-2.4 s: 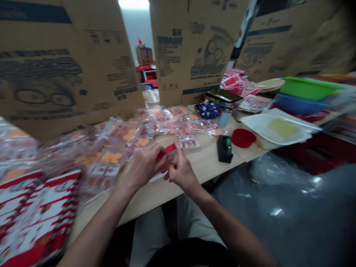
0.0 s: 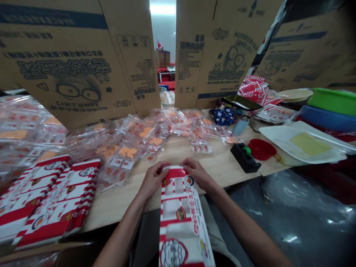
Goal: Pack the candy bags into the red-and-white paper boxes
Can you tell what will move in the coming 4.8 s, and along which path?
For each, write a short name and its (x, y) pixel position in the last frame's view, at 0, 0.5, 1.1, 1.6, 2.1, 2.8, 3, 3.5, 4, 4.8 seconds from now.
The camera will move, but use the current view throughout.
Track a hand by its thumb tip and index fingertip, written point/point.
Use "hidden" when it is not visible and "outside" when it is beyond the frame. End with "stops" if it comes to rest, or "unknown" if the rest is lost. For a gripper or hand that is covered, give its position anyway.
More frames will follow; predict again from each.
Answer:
red-and-white paper box: (181, 219) (181, 219) (185, 218) (183, 224) (164, 181) (161, 168) (157, 172) stops
clear candy bag: (201, 143) (201, 143) (201, 143) (201, 143) (201, 143) (201, 140) (200, 151) (204, 165) (214, 167) (207, 182)
left hand: (171, 169)/(172, 166) (172, 182)/(173, 177) (178, 203)/(180, 201) (176, 209)/(180, 209) (180, 190)/(169, 156) (172, 182)/(173, 168) (166, 184)/(170, 174) (173, 183)/(167, 165) (168, 187)/(165, 166) (164, 194)/(152, 162)
right hand: (184, 169)/(181, 167) (185, 182)/(180, 175) (193, 205)/(196, 207) (194, 208)/(192, 211) (186, 165)/(183, 163) (200, 151)/(199, 146) (204, 162)/(201, 159) (210, 190)/(207, 166) (221, 174)/(215, 159) (226, 173)/(205, 158)

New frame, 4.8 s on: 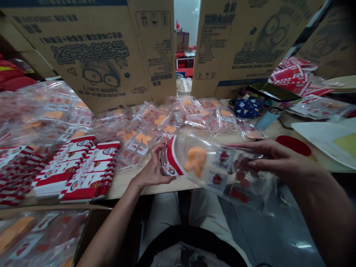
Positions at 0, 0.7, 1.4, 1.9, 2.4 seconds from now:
red-and-white paper box: (170, 158) (178, 161) (162, 154) (163, 162) (161, 163)
clear candy bag: (225, 172) (228, 163) (210, 146) (210, 163) (213, 169)
left hand: (176, 179)/(166, 146) (185, 179)/(179, 155) (172, 143)/(166, 137) (178, 159)/(177, 154) (180, 178)/(181, 153)
right hand: (248, 165)/(224, 147) (230, 150)/(204, 144) (207, 138)/(192, 135) (215, 164)/(210, 148) (204, 179)/(200, 157)

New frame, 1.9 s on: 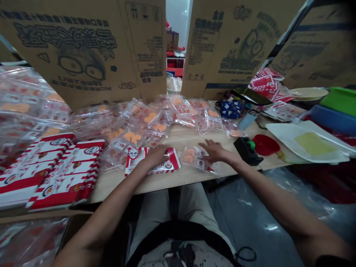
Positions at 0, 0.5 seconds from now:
left hand: (169, 157)/(168, 152) (171, 176)/(172, 151)
right hand: (204, 160)/(199, 146) (194, 175)/(189, 155)

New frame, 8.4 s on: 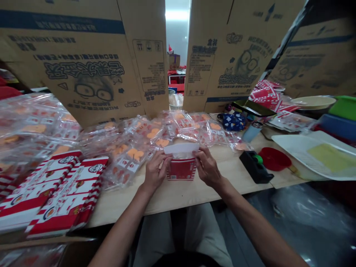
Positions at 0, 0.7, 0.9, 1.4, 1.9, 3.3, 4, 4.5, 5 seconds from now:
red-and-white paper box: (181, 163) (182, 169) (181, 168) (178, 173) (179, 173) (182, 173) (181, 173) (179, 176) (181, 219)
left hand: (169, 159)/(172, 158) (176, 157)/(173, 155) (176, 159)/(173, 156) (166, 164)/(174, 160) (170, 163)/(172, 153) (172, 165)/(175, 162) (173, 163)/(176, 160) (178, 168)/(171, 146) (172, 185)/(163, 185)
right hand: (197, 159)/(192, 157) (197, 159)/(196, 143) (195, 159)/(187, 154) (194, 160)/(186, 156) (196, 161)/(183, 158) (198, 166)/(196, 164) (196, 169)/(195, 162) (193, 160)/(193, 154) (194, 192)/(190, 180)

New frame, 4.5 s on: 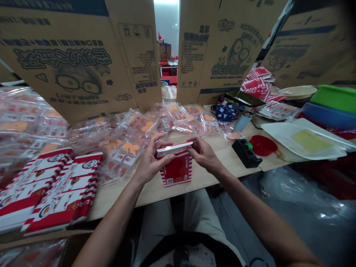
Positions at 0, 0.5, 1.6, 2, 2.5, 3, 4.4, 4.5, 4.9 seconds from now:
red-and-white paper box: (176, 165) (179, 204) (180, 207) (179, 209) (178, 209) (180, 207) (181, 210) (181, 212) (178, 179)
left hand: (174, 156)/(166, 137) (170, 174)/(160, 175) (168, 180)/(170, 181) (164, 181)/(165, 186) (167, 182)/(168, 180) (171, 177)/(171, 177) (174, 189)/(172, 184) (176, 188)/(173, 187) (178, 164)/(180, 160)
right hand: (188, 149)/(188, 144) (191, 180)/(186, 169) (187, 181)/(186, 181) (188, 180)/(188, 181) (186, 179)/(186, 180) (187, 179)/(188, 178) (191, 185)/(190, 185) (191, 186)/(192, 187) (190, 161)/(189, 162)

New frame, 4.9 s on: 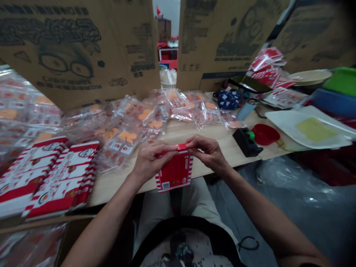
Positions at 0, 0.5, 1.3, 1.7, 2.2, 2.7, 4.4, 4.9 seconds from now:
red-and-white paper box: (174, 168) (190, 144) (189, 143) (185, 144) (178, 145) (180, 145) (170, 156) outside
left hand: (174, 153)/(177, 149) (181, 141)/(183, 138) (182, 141)/(180, 140) (178, 143)/(180, 144) (179, 145)/(184, 144) (184, 139)/(182, 139) (177, 169)/(170, 149) outside
right hand: (187, 150)/(186, 151) (255, 139)/(256, 140) (248, 156)/(250, 158) (193, 144)/(188, 135) (184, 143)/(188, 127) (184, 144)/(191, 125) unknown

